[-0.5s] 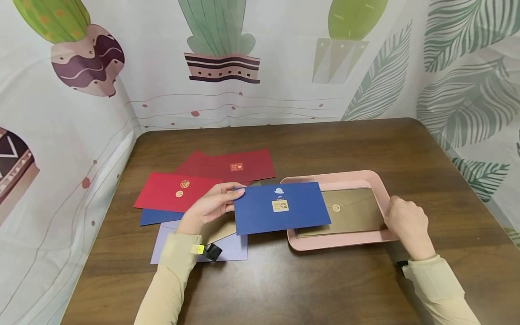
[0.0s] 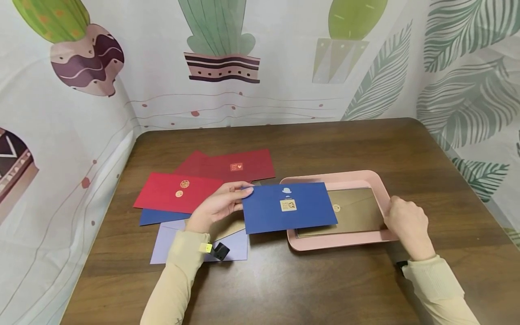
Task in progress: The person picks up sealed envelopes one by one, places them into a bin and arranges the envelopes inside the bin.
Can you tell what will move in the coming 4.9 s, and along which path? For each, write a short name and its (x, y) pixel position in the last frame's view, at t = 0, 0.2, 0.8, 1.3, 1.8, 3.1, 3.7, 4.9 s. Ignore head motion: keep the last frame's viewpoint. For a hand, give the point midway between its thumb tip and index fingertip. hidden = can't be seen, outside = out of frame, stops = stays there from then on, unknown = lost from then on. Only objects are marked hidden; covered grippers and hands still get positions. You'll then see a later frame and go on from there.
blue envelope with gold stamp: (289, 208) (293, 207) (303, 208) (313, 207) (326, 209) (337, 211) stops
left hand: (248, 190) (252, 190) (262, 189) (270, 188) (283, 190) (222, 180) (148, 181) (160, 187)

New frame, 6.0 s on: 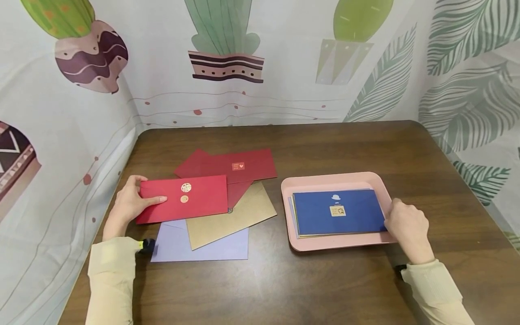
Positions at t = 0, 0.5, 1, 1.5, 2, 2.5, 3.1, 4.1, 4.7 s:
bright red envelope with round gold seal: (184, 199) (186, 203) (188, 204) (187, 206) (188, 207) (192, 206) (199, 206) (213, 208) (223, 207)
left hand: (152, 187) (148, 188) (145, 192) (143, 193) (145, 194) (149, 193) (155, 192) (170, 192) (180, 189)

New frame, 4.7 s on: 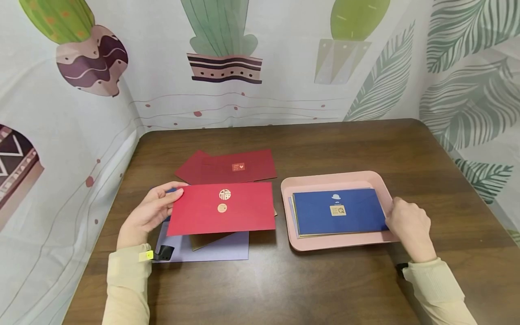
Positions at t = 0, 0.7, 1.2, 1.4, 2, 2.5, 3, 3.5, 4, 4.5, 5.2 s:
bright red envelope with round gold seal: (223, 208) (231, 209) (240, 208) (241, 210) (251, 208) (259, 207) (267, 205) (274, 206) (283, 207) (290, 207) (302, 210)
left hand: (180, 190) (189, 189) (199, 187) (201, 188) (209, 187) (217, 187) (224, 186) (231, 187) (240, 186) (249, 186) (261, 187)

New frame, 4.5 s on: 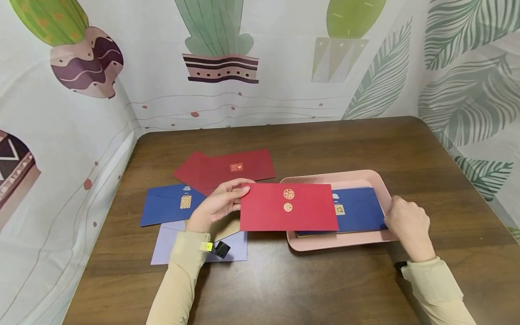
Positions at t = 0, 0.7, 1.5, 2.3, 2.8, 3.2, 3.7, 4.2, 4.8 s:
bright red envelope with round gold seal: (288, 207) (300, 210) (315, 209) (328, 209) (342, 218) stops
left hand: (246, 187) (258, 188) (273, 189) (285, 191) (290, 190) (267, 186) (227, 177) (223, 179) (215, 176)

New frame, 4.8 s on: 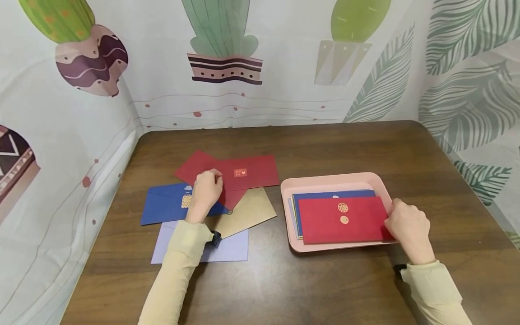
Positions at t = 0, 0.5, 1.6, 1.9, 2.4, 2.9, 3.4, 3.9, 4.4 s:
dark red envelope with heart stamp: (241, 173) (241, 174) (243, 185) (242, 185) (238, 182) (238, 181) (236, 181) (234, 178) (230, 175)
left hand: (217, 176) (211, 179) (213, 176) (208, 176) (200, 175) (197, 172) (196, 173) (193, 172) (188, 172)

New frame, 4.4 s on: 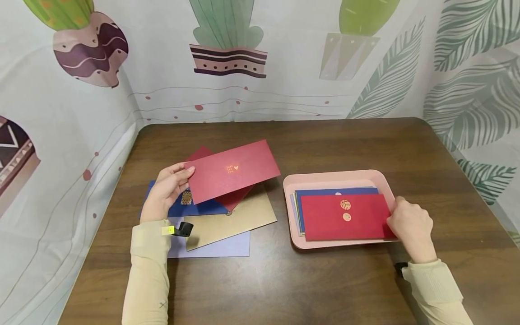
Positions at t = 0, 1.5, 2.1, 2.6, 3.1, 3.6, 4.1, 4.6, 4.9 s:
dark red envelope with heart stamp: (232, 171) (244, 177) (249, 180) (252, 183) (254, 184) (258, 185) (260, 187) stops
left hand: (190, 167) (200, 170) (204, 172) (207, 172) (210, 173) (212, 173) (215, 174) (218, 175) (220, 175)

